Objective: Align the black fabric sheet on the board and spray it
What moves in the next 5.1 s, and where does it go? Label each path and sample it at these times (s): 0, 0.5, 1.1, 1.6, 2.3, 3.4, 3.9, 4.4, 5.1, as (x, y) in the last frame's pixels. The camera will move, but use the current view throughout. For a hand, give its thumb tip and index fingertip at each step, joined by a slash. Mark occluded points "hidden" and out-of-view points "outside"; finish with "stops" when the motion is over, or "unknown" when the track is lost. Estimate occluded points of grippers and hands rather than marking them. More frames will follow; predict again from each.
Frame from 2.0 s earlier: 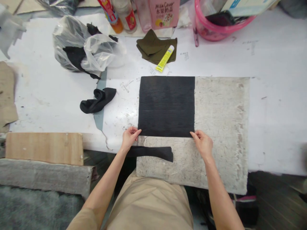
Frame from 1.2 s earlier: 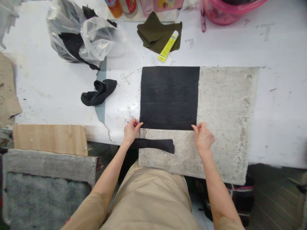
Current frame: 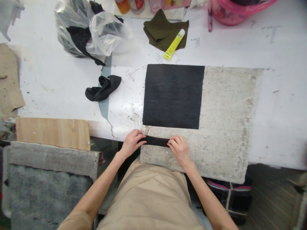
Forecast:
black fabric strip: (156, 141) (164, 142) (169, 127) (170, 125) stops
left hand: (146, 141)/(145, 138) (155, 145)/(156, 139) (147, 126)/(144, 127) (147, 122)/(143, 126) (145, 121)/(142, 124) (145, 120)/(142, 123) (145, 120)/(142, 123) (144, 121)/(142, 123) (149, 141)/(148, 137)
right hand: (169, 143)/(168, 144) (176, 140)/(178, 141) (197, 127)/(196, 130) (199, 123)/(198, 128) (198, 123)/(198, 128) (200, 123)/(198, 127) (199, 123)/(199, 126) (200, 126)/(198, 125) (169, 145)/(167, 141)

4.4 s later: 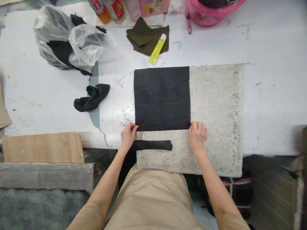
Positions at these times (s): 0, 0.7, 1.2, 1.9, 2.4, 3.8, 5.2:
black fabric strip: hidden (151, 144) (151, 144) (151, 152) (150, 148) (158, 139) (163, 128)
left hand: (137, 126)/(136, 127) (144, 146)/(142, 142) (142, 147)/(139, 139) (142, 155)/(140, 159) (139, 149)/(140, 149) (144, 136)/(139, 138) (140, 127)/(136, 129)
right hand: (192, 125)/(191, 124) (164, 147)/(162, 144) (163, 149)/(163, 145) (163, 149)/(164, 146) (162, 146)/(164, 149) (178, 138)/(180, 141) (189, 124)/(190, 130)

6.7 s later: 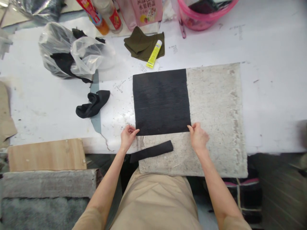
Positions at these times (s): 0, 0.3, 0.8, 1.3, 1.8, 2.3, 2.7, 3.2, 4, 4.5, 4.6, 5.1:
black fabric strip: hidden hidden (154, 151) (158, 151) (160, 151) (159, 150) (156, 152) (162, 139) (164, 132) stops
left hand: (139, 129)/(135, 131) (138, 130)/(135, 132) (150, 151)/(149, 147) (152, 152)/(152, 151) (152, 149)/(150, 153) (152, 148)/(152, 149) (156, 153)/(156, 154) (144, 142)/(141, 144) (142, 132)/(139, 133) (140, 131)/(138, 133) stops
right hand: (190, 126)/(193, 128) (191, 127)/(192, 129) (166, 149)/(165, 147) (168, 146)/(172, 149) (170, 143)/(177, 150) (175, 148)/(178, 154) (160, 154)/(158, 148) (185, 136)/(189, 139) (191, 127)/(190, 133) stops

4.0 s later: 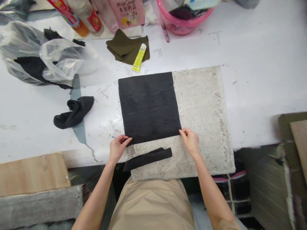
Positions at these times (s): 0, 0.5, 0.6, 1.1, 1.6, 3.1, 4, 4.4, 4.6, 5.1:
black fabric strip: hidden hidden hidden hidden hidden (153, 159) (154, 138) stops
left hand: (132, 138)/(129, 139) (130, 137)/(127, 139) (130, 136)/(127, 140) (129, 136)/(126, 139) (129, 136)/(125, 139) (152, 163)/(151, 153) (132, 142)/(130, 143) (132, 141)/(128, 144) (131, 140)/(128, 143) (130, 139)/(126, 144)
right hand: (181, 129)/(181, 134) (181, 128)/(181, 134) (181, 128)/(181, 134) (180, 128)/(181, 134) (180, 128)/(181, 134) (165, 158)/(166, 159) (178, 132)/(181, 139) (179, 131)/(182, 139) stops

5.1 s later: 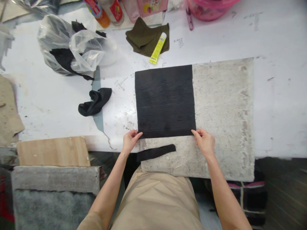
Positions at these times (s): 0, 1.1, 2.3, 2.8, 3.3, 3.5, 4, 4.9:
black fabric strip: hidden hidden (164, 159) (165, 156) (168, 157) (170, 155) (166, 139) (167, 135)
left hand: (142, 133)/(138, 136) (140, 132)/(137, 132) (156, 158)/(154, 159) (156, 157)/(153, 157) (169, 168)/(170, 155) (165, 161)/(160, 164) (144, 140)/(141, 142) (141, 135)/(138, 138)
right hand: (193, 129)/(194, 136) (194, 129)/(198, 133) (177, 157)/(179, 160) (180, 156)/(178, 151) (177, 161)/(176, 160) (185, 150)/(185, 152) (194, 135)/(194, 139) (195, 132)/(195, 137)

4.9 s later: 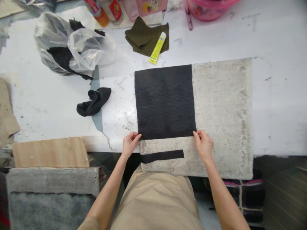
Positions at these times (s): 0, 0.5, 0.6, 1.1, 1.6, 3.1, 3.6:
black fabric strip: (161, 156) (161, 156) (161, 156) (161, 156) (160, 156) (167, 136) (168, 135)
left hand: (141, 135)/(138, 138) (141, 133)/(138, 137) (141, 133)/(138, 136) (141, 133)/(137, 135) (146, 155)/(142, 153) (142, 136)/(139, 138) (142, 135)/(138, 138)
right hand: (195, 132)/(195, 136) (194, 131)/(195, 135) (194, 131)/(195, 135) (194, 131)/(196, 133) (183, 142)/(183, 140) (194, 132)/(195, 138) (194, 131)/(195, 137)

